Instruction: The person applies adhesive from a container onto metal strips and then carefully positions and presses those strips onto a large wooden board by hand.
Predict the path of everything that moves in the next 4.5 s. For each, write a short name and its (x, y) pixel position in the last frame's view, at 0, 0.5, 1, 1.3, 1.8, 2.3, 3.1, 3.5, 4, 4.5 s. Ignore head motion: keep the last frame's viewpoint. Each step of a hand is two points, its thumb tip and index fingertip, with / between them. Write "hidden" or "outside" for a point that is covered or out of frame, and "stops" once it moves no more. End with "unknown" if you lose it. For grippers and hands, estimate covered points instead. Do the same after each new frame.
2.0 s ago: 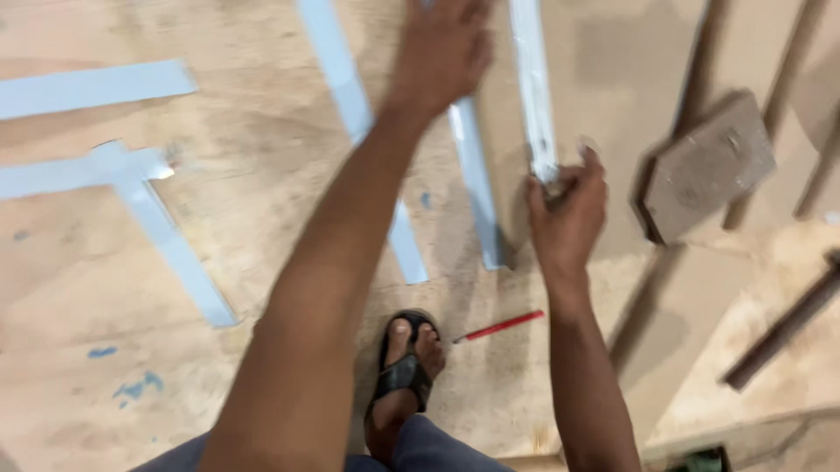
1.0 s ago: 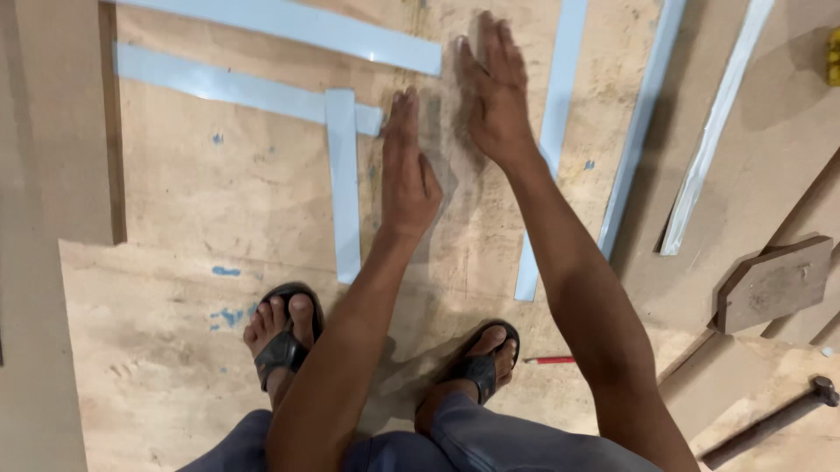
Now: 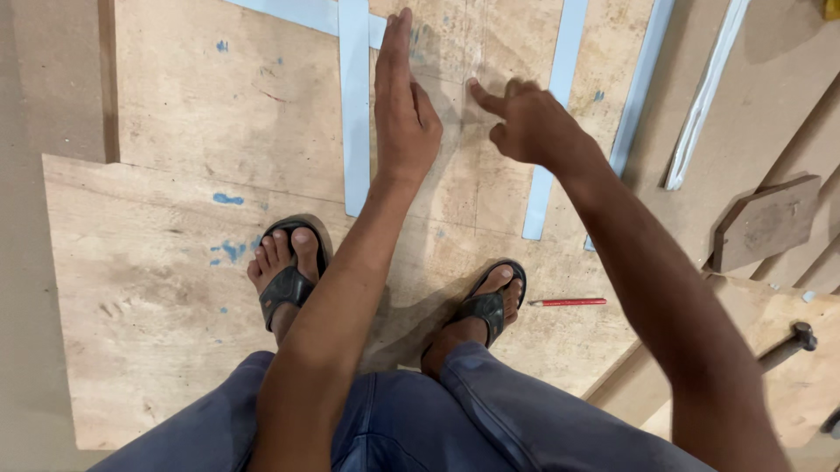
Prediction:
light blue strip coated with adhesive: (713, 76) (713, 76) (713, 76) (713, 76) (713, 76) (764, 138) (583, 133) (496, 98) (536, 121) (522, 118)
left hand: (409, 81)/(405, 24) (411, 91)/(430, 29) (430, 107)/(466, 55) (421, 58)/(444, 1) (482, 53)/outside (656, 160)/(657, 132) (633, 21)/outside outside (561, 1)/outside outside
right hand: (504, 132)/(474, 88) (478, 144)/(460, 104) (508, 156)/(539, 102) (596, 187)/(633, 160) (685, 217)/(762, 207) (692, 227)/(763, 209) (584, 315)/(601, 253) (544, 260)/(599, 217) (521, 218)/(581, 193) (520, 217)/(569, 195)

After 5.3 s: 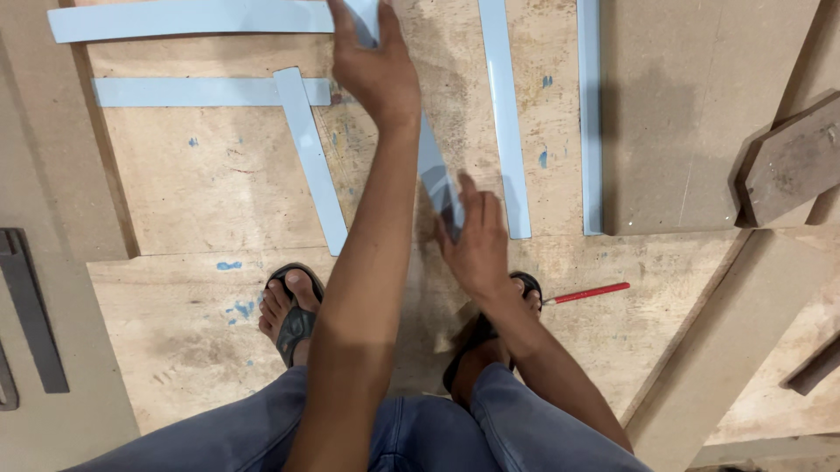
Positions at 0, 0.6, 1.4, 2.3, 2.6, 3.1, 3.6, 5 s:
light blue strip coated with adhesive: (423, 131) (431, 132) (432, 127) (432, 119) (423, 100) (420, 164) stops
left hand: (386, 8)/outside (413, 27)/(366, 0) (413, 29)/outside (414, 30)/outside (395, 82)/(385, 44) (413, 136)/(404, 94) (423, 144)/(410, 99) (446, 230)/(424, 161)
right hand: (440, 220)/(465, 175) (430, 225)/(460, 176) (432, 220)/(461, 175) (431, 220)/(463, 174) (432, 221)/(461, 174) (431, 223)/(462, 177) (430, 223)/(460, 178) (492, 244)/(494, 214)

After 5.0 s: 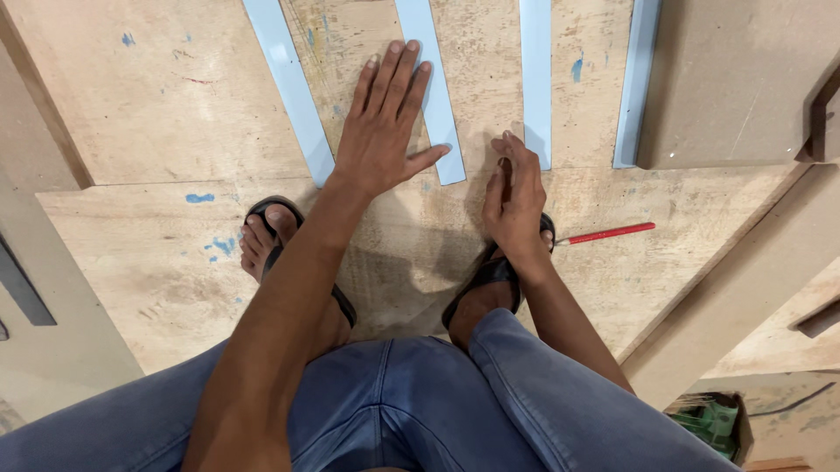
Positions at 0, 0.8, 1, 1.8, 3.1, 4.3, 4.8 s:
left hand: (450, 152)/(424, 63) (449, 150)/(425, 61) (449, 151)/(424, 61) (448, 146)/(420, 60) (448, 146)/(416, 63) (439, 156)/(432, 96) (443, 224)/(442, 181)
right hand: (503, 169)/(508, 132) (501, 169)/(505, 129) (500, 169)/(504, 130) (497, 170)/(503, 132) (498, 174)/(503, 136) (474, 208)/(455, 172) (472, 192)/(446, 158)

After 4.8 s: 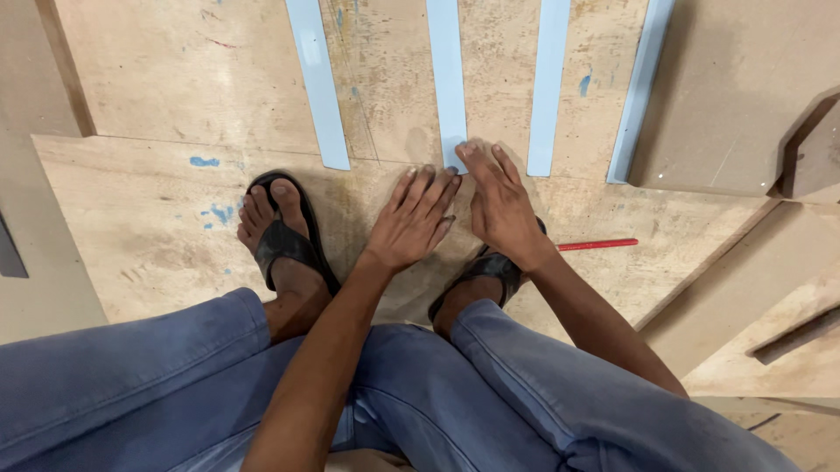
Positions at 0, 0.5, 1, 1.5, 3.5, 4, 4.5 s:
left hand: (450, 218)/(454, 176) (451, 220)/(451, 180) (454, 218)/(451, 177) (454, 214)/(450, 178) (446, 198)/(451, 170) (445, 205)/(450, 177) (398, 15)/outside
right hand: (484, 188)/(465, 151) (455, 204)/(454, 164) (454, 203)/(452, 164) (430, 193)/(448, 135) unknown

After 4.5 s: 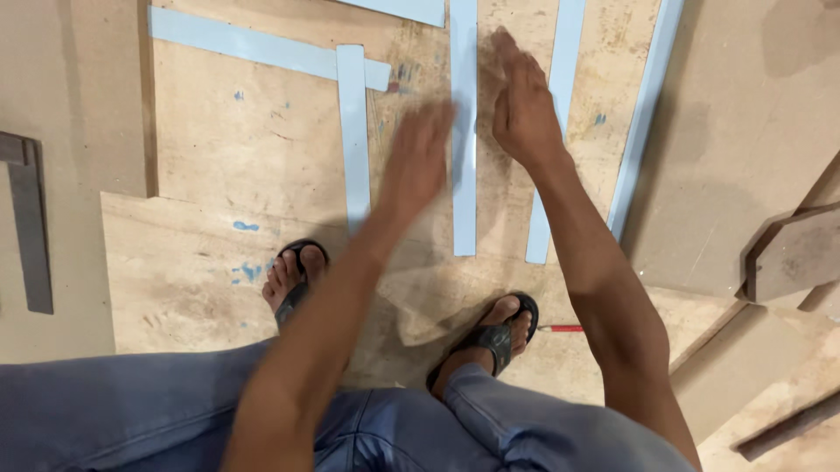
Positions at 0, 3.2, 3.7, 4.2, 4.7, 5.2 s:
right hand: (514, 90)/(507, 34) (459, 280)/(457, 243) (498, 246)/(505, 223) (560, 202)/(573, 172) (651, 132)/(660, 119) (647, 81)/(679, 50)

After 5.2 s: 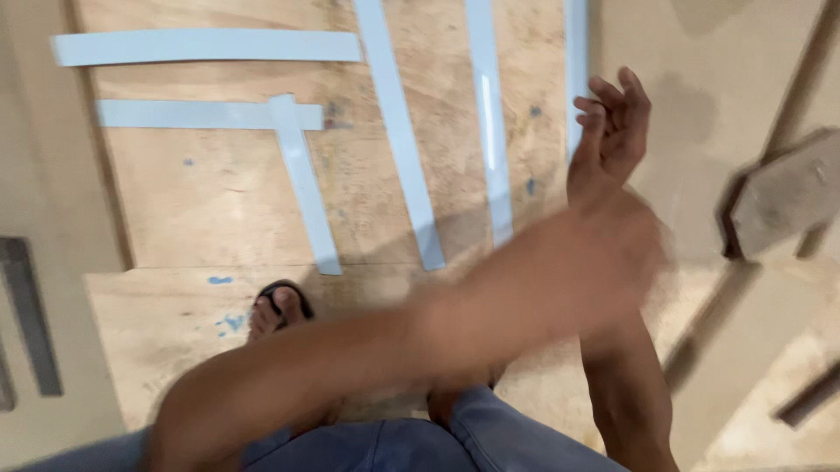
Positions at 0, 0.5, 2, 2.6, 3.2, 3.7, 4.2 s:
curved light blue strip with pale underside: (207, 46) (207, 46) (494, 30) (612, 50) (614, 19) stops
left hand: (547, 237)/(570, 217) (521, 318)/(548, 312) (502, 23)/(499, 40) (634, 25)/(615, 53) (594, 23)/outside (604, 32)/outside outside
right hand: (599, 106)/(626, 70) (607, 112)/(624, 80) (639, 135)/(671, 110) (648, 153)/(692, 122) outside unknown

